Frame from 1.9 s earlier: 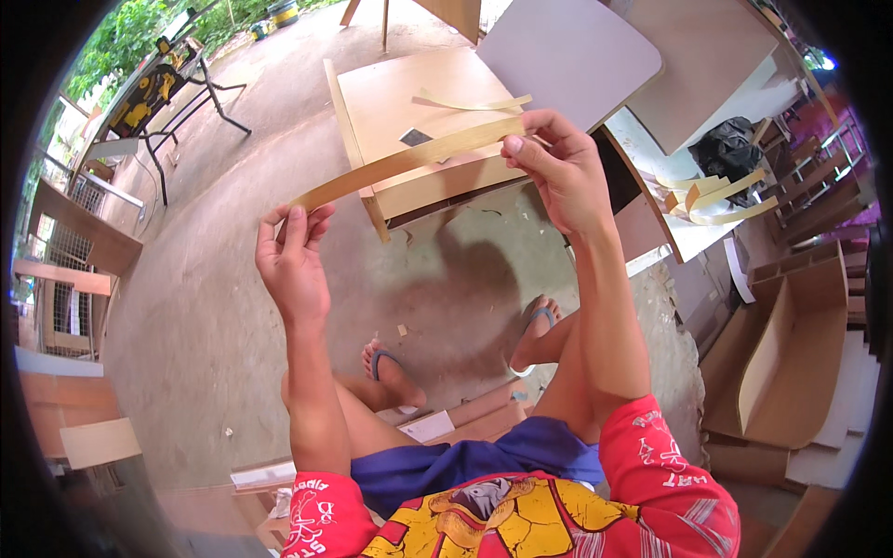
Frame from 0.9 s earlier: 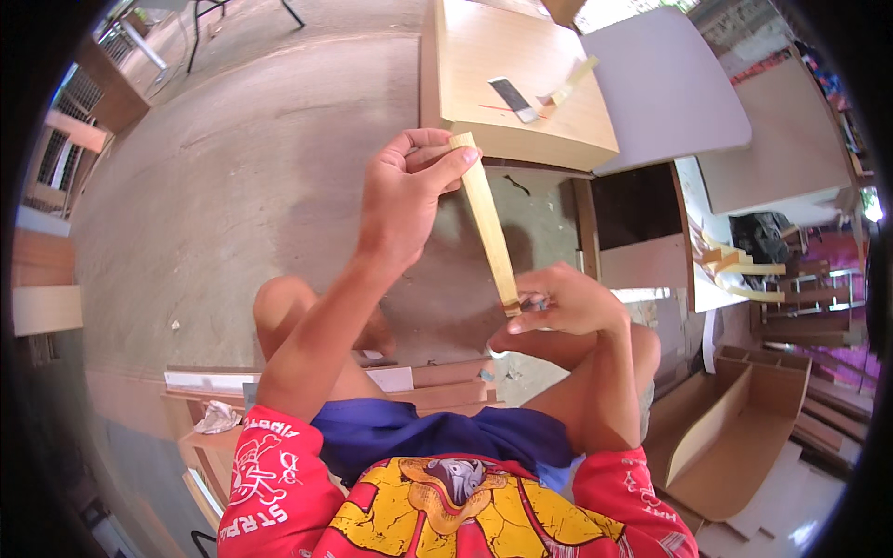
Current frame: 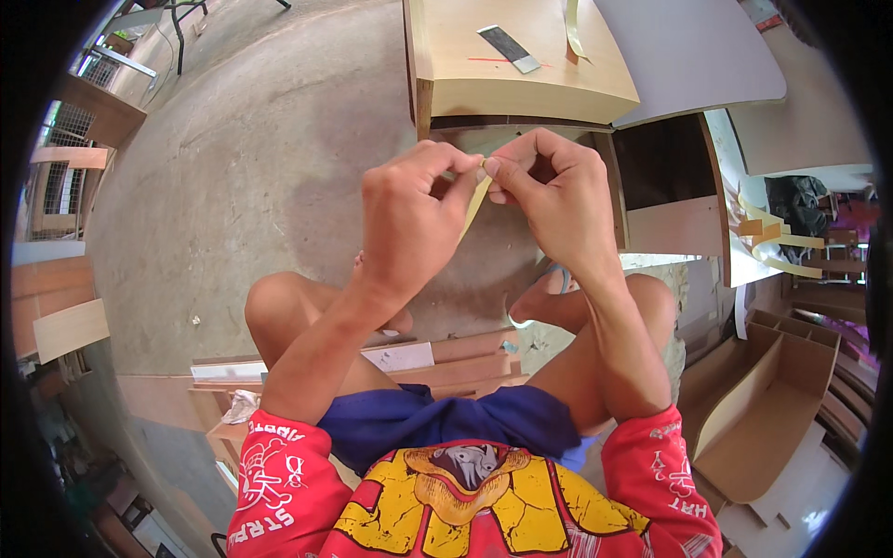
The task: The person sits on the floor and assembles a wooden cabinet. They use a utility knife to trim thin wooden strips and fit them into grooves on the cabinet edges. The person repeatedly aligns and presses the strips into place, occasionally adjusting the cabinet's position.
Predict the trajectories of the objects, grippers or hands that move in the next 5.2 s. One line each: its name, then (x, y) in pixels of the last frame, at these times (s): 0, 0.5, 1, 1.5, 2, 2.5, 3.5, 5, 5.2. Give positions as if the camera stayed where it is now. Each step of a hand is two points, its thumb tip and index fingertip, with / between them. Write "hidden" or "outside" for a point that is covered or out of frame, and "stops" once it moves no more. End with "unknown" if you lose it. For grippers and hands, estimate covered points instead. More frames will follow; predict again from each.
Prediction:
long wood-grain edge banding strip: (476, 204) (480, 205) (485, 232) (427, 211) (417, 220) (422, 155) (426, 124) (435, 97) (435, 97)
left hand: (475, 166)/(471, 161) (472, 147)/(470, 146) (455, 132)/(449, 143) (427, 134)/(417, 138) (409, 148)/(404, 141) (428, 108)/(418, 97) (420, 89)/(415, 87) stops
right hand: (492, 163)/(496, 166) (490, 169)/(497, 157) (464, 190)/(482, 190) (422, 181)/(436, 193) (406, 175)/(403, 187) (426, 133)/(432, 123) (430, 108)/(432, 113) stops

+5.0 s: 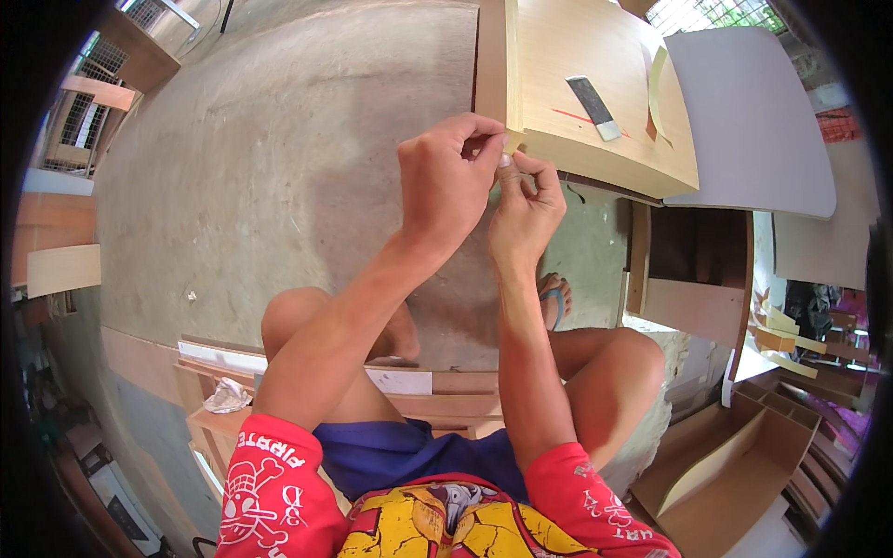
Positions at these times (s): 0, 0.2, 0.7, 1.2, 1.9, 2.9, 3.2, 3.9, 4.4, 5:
long wood-grain edge banding strip: (511, 145) (511, 146) (507, 147) (508, 147) (490, 179) (496, 165) (487, 176) (487, 174) (515, 145) (514, 143)

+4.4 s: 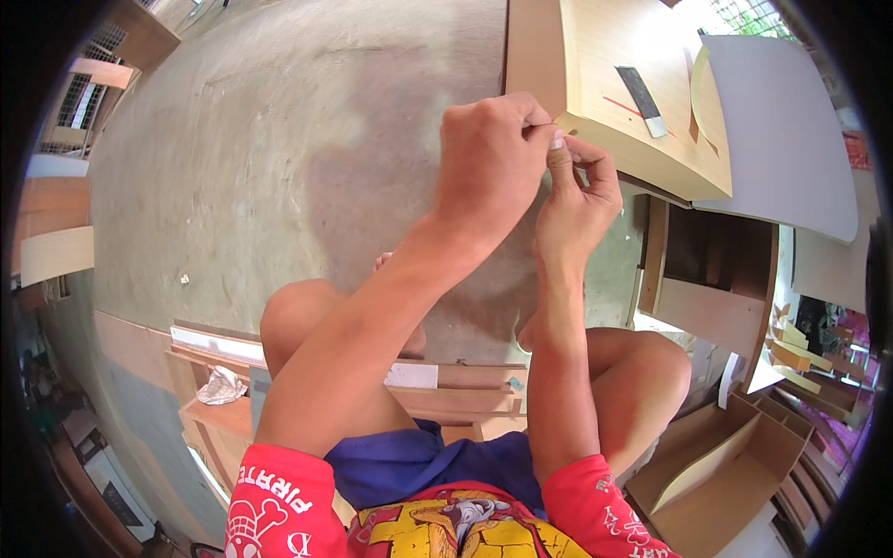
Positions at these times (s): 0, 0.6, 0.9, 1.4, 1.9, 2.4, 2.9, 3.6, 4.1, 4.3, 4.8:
long wood-grain edge banding strip: (561, 131) (559, 128) (565, 130) (536, 153) (535, 143) (546, 133) (531, 141) (515, 126) (505, 128) (494, 128) (472, 126)
left hand: (550, 127)/(539, 128) (548, 123)/(538, 125) (565, 111)/(558, 100) (557, 109)/(558, 92) (535, 123)/(528, 110) (533, 134)/(526, 133) (529, 132)/(515, 129) (517, 130)/(503, 129) (505, 128)/(496, 124) (511, 139)/(499, 131) (498, 146)/(492, 134)
right hand: (555, 131)/(555, 143) (555, 130)/(552, 142) (554, 132)/(552, 140) (548, 134)/(550, 137) (533, 148)/(540, 146) (537, 141)/(541, 148) (533, 140)/(537, 144) (523, 140)/(529, 134) (508, 142)/(518, 140) (496, 148)/(510, 145) (482, 161)/(491, 156)

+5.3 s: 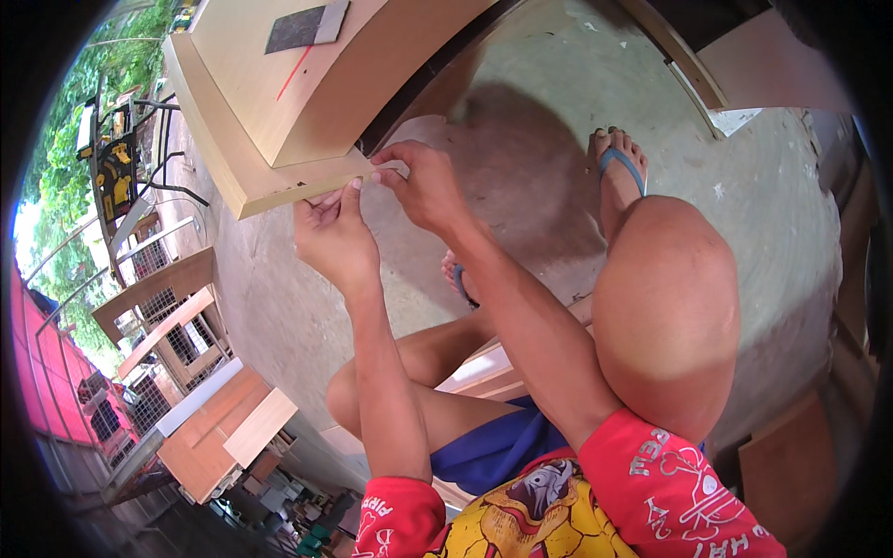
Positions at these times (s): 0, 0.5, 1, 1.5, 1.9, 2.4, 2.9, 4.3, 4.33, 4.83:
long wood-grain edge banding strip: (321, 187) (322, 188) (316, 185) (327, 173) (291, 210) (271, 192) (271, 188) hidden hidden hidden
left hand: (351, 180)/(335, 178) (299, 173)/(304, 179) (297, 160)/(300, 180) (293, 200)/(220, 162) (289, 175)/(246, 167) (270, 192)/(252, 185) (268, 183)/(252, 188) (275, 190)/(240, 198) (274, 190)/(242, 199) (273, 203)/(240, 200)
right hand: (378, 176)/(380, 162) (339, 211)/(378, 175) (360, 185)/(375, 167) (364, 193)/(364, 170) (296, 181)/(264, 169) (275, 187)/(266, 180) (284, 197)/(255, 156) (274, 207)/(233, 116) (273, 207)/(233, 115) (309, 244)/(235, 133)

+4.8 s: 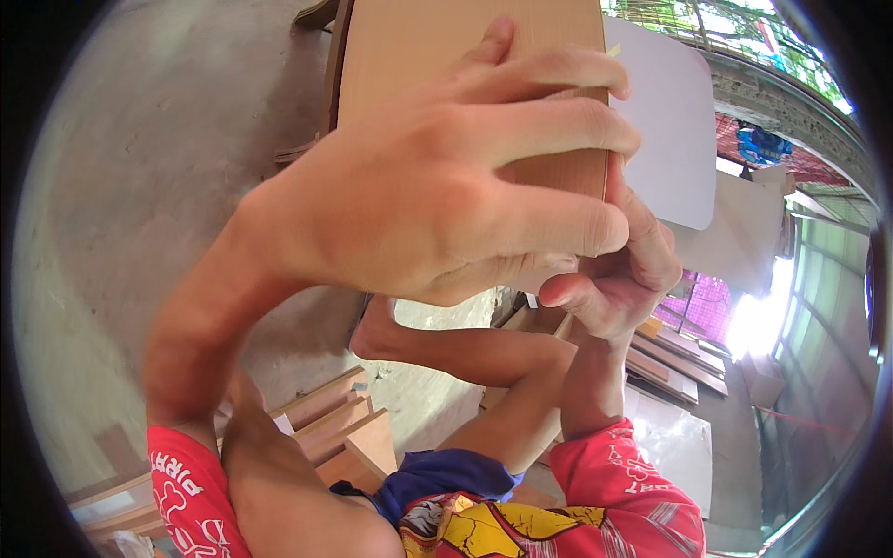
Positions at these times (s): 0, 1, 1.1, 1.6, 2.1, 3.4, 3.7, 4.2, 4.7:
long wood-grain edge banding strip: hidden (474, 238) (466, 238) (469, 237) (469, 222) (452, 226) (451, 224) (459, 221) (466, 218)
left hand: (538, 247)/(583, 227) (491, 243)/(504, 231) (508, 246)/(528, 231) (526, 249)/(546, 228) (413, 217)/(387, 133) (379, 231)/(352, 138) (358, 220)/(353, 170) (383, 224)/(351, 180) (382, 233)/(331, 202)
right hand: (524, 321)/(590, 155) (539, 273)/(548, 199) (545, 270)/(548, 199) (555, 250)/(550, 179) (502, 256)/(572, 146) (444, 272)/(522, 181) (431, 273)/(488, 190) (414, 267)/(452, 192) (422, 264)/(460, 191)

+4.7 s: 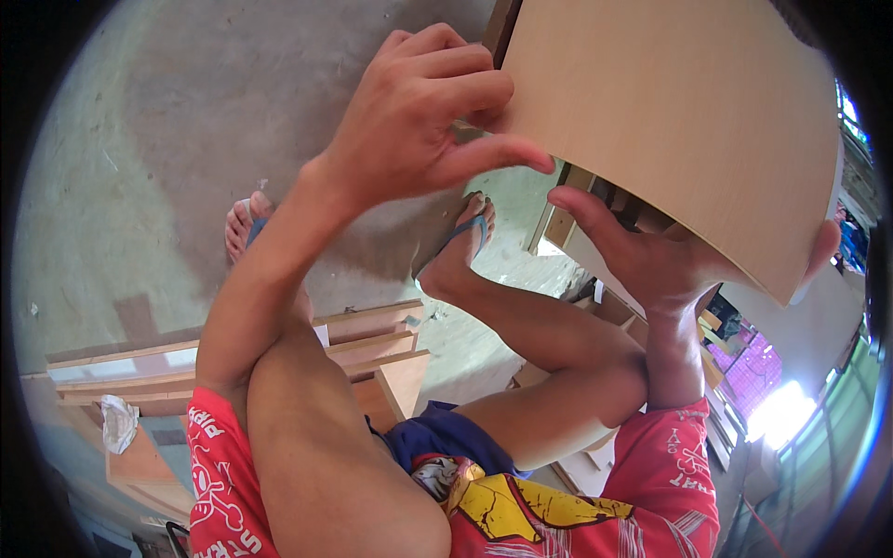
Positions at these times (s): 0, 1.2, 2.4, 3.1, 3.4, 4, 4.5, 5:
long wood-grain edge banding strip: (614, 187) (594, 168) (577, 85) stops
flat blade with dark taped grip: hidden hidden (697, 112) (671, 60) (674, 90) (690, 270) (718, 242) (738, 191)
left hand: (516, 167)/(469, 113) (447, 121)/(443, 101) (619, 59)/(644, 43) (610, 94)/(653, 78) (606, 94)/(639, 95) (614, 131)/(634, 123) (635, 89)/(645, 135) (658, 91)/(658, 140)
right hand: (558, 218)/(631, 154) (635, 177)/(691, 117) (626, 185)/(619, 183) (656, 59)/(651, 58) (655, 75)/(650, 85) (678, 254)/(651, 240) (709, 202)/(623, 182) (715, 122)/(640, 189)

